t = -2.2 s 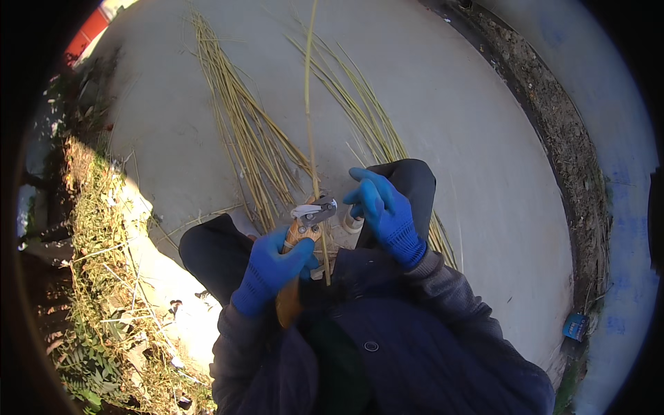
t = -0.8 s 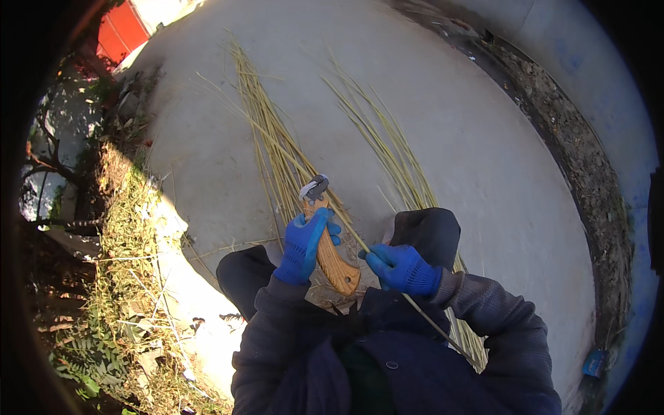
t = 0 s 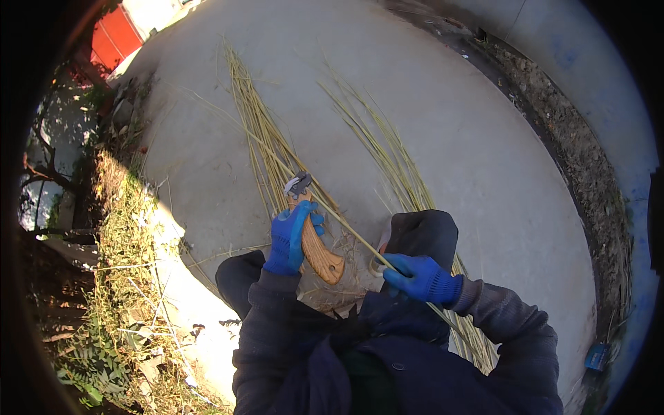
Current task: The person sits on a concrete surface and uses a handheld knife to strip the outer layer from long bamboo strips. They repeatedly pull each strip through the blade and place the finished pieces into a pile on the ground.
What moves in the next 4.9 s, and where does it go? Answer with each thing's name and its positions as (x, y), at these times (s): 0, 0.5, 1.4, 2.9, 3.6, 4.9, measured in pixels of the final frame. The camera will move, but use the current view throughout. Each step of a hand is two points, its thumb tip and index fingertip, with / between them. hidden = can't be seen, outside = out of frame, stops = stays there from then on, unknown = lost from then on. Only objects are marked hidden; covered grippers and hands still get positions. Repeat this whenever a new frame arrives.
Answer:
wooden-handled stripping knife: (309, 230) (243, 212) (176, 213) (263, 222) (257, 207) (254, 214)
long bamboo strip: (337, 220) (307, 229) (342, 248) (487, 332) hidden hidden
left hand: (305, 206)/(312, 205) (231, 189)/(239, 188) (162, 200)/(167, 194) (269, 200)/(271, 201) (257, 184)/(261, 185) (255, 213)/(261, 214)
right hand: (388, 275)/(383, 267) (429, 323)/(423, 308) (486, 312)/(484, 307) (479, 342)/(479, 343) (413, 192)/(415, 186) (313, 223)/(318, 218)

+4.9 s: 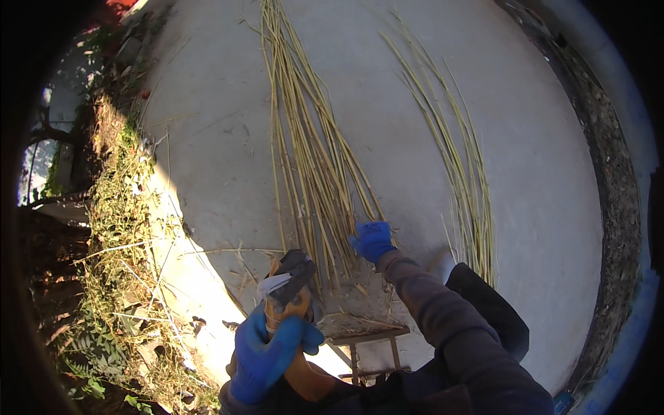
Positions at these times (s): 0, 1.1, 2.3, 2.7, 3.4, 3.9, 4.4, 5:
wooden-handled stripping knife: (288, 316) (292, 308) (276, 321) (276, 297) (283, 316) (270, 297) (306, 329) outside
long bamboo strip: hidden hidden (355, 93) (355, 93) (405, 157) hidden hidden (517, 296)
left hand: (292, 319)/(302, 313) (297, 313)/(303, 307) (277, 312)/(285, 310) (282, 296)/(290, 299) (281, 296)/(291, 296) (261, 268)/(271, 258) (310, 311)/(318, 298) outside
right hand: (352, 237)/(360, 228) (367, 208)/(365, 212) (401, 202)/(405, 191) (409, 181)/(413, 168) (432, 246)/(413, 243) (516, 355)/(493, 363) (518, 408)/(502, 407) (480, 358)/(469, 343)

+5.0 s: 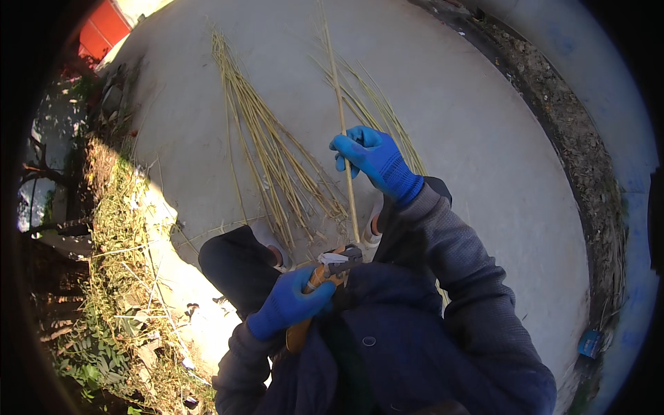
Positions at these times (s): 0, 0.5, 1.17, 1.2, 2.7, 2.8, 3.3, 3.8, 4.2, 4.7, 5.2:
wooden-handled stripping knife: (316, 285) (314, 283) (325, 296) (326, 296) (317, 242) (294, 222) (277, 187) (215, 183) (256, 185) (222, 185) (129, 211)
long bamboo strip: (339, 104) (333, 110) (357, 131) (356, 131) (290, 154) (288, 162) (304, 151) (268, 169) (278, 163) (275, 177) (364, 144)
left hand: (331, 286)/(327, 285) (328, 281)/(326, 279) (339, 297)/(326, 296) (338, 297)/(326, 295) (318, 217)/(323, 219) (293, 194)/(299, 199) (271, 153)/(281, 157) (199, 159)/(206, 157) (243, 156)/(254, 154) (204, 163)/(212, 158) (111, 202)/(116, 197)
right hand: (336, 140)/(338, 149) (328, 158)/(331, 163) (349, 171)/(342, 178) (350, 168)/(343, 176) (347, 240)/(341, 227) (358, 243)/(356, 234) (390, 260)/(391, 256) (426, 298)/(421, 282) (375, 248)/(367, 227) (376, 238)/(368, 224) (558, 280)/(557, 275)

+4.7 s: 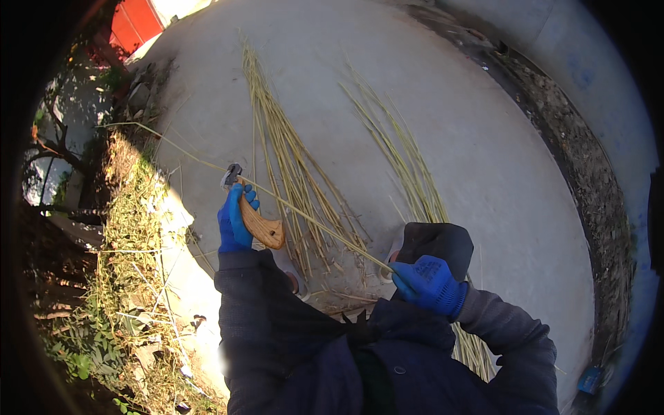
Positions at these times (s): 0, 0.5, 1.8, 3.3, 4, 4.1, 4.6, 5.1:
wooden-handled stripping knife: (250, 211) (149, 218) (286, 224) (274, 218) (270, 224) (271, 223) (310, 259) (330, 324)
long bamboo strip: (322, 226) (394, 187) (460, 283) hidden hidden hidden hidden hidden
long bamboo strip: hidden hidden hidden (331, 148) (421, 162) (431, 168) (442, 164) (338, 184)
left hand: (235, 187)/(242, 182) (131, 206)/(136, 201) (289, 202)/(293, 201) (273, 202)/(283, 209) (264, 198)/(272, 200) (265, 197)/(272, 200) (317, 231)/(321, 235) (346, 324)/(345, 325)
right hand: (399, 281)/(394, 268) (563, 322)/(563, 317) (477, 337)/(483, 330) (382, 202)/(384, 198) (515, 279)/(506, 280) (525, 301)/(516, 301) (505, 282)/(494, 283) (367, 232)/(358, 238)

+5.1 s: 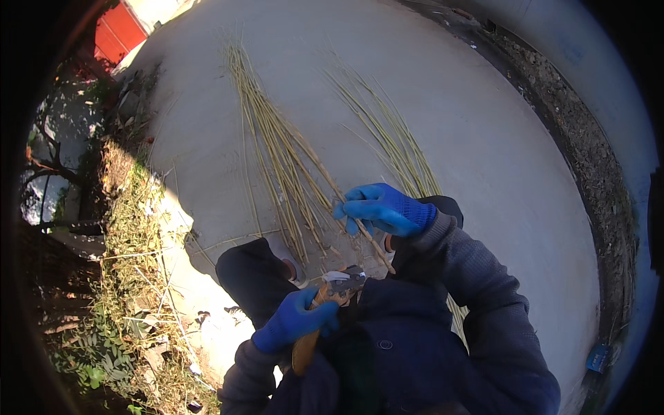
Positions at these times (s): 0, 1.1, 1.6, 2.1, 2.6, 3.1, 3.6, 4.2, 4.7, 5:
wooden-handled stripping knife: (320, 306) (308, 322) (306, 320) (315, 328) (313, 318) (313, 314) (314, 322) (306, 305) (327, 289) (313, 261)
long bamboo strip: (316, 164) (303, 183) (293, 188) (307, 196) (293, 205) (305, 199) (306, 203) (300, 218) (307, 197) (305, 197)
left hand: (335, 305)/(336, 307) (321, 314)/(325, 314) (318, 307)/(322, 309) (327, 319)/(328, 321) (321, 305)/(324, 312) (323, 302)/(327, 306) (327, 310)/(329, 316) (313, 283)/(315, 292) (334, 267)/(339, 272) (314, 233)/(320, 237)
right hand: (348, 209)/(342, 217) (319, 219)/(321, 227) (303, 229)/(308, 235) (318, 249)/(322, 255) (304, 224)/(293, 241) (314, 222)/(310, 236) (309, 232)/(314, 240) (325, 237)/(327, 242) (344, 277)/(347, 270) (353, 274)/(359, 269)

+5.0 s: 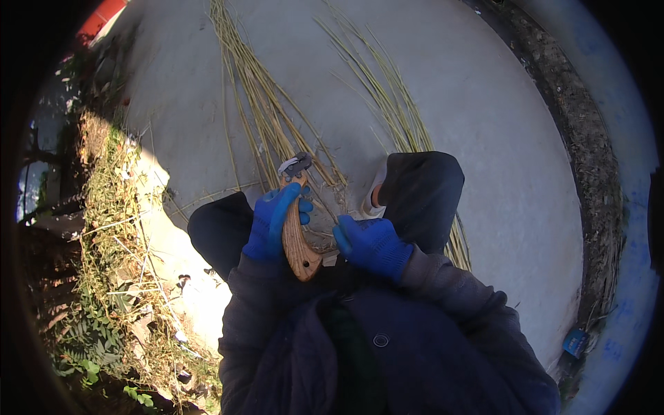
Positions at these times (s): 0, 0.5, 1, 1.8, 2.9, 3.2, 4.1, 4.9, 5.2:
wooden-handled stripping knife: (294, 218) (308, 163) (337, 203) (230, 95) (222, 110) (291, 107) (291, 103) (149, 100) (99, 119)
long bamboo strip: (285, 145) (336, 150) (346, 172) (351, 119) (346, 189) (382, 157) (395, 178) (355, 206) (411, 178)
left hand: (294, 186)/(302, 191) (306, 132)/(314, 133) (339, 172)/(343, 177) (222, 69)/(228, 68) (214, 83)/(221, 82) (287, 73)/(292, 74) (296, 68)/(304, 71) (136, 82)/(143, 79) (83, 112)/(87, 106)
right hand: (338, 233)/(345, 227) (437, 293)/(427, 278) (382, 225)/(383, 237) (447, 224)/(429, 216) (486, 325)/(486, 324) (474, 322)/(475, 311) (457, 274)/(458, 259) (475, 311)/(476, 300) (493, 301)/(493, 290)

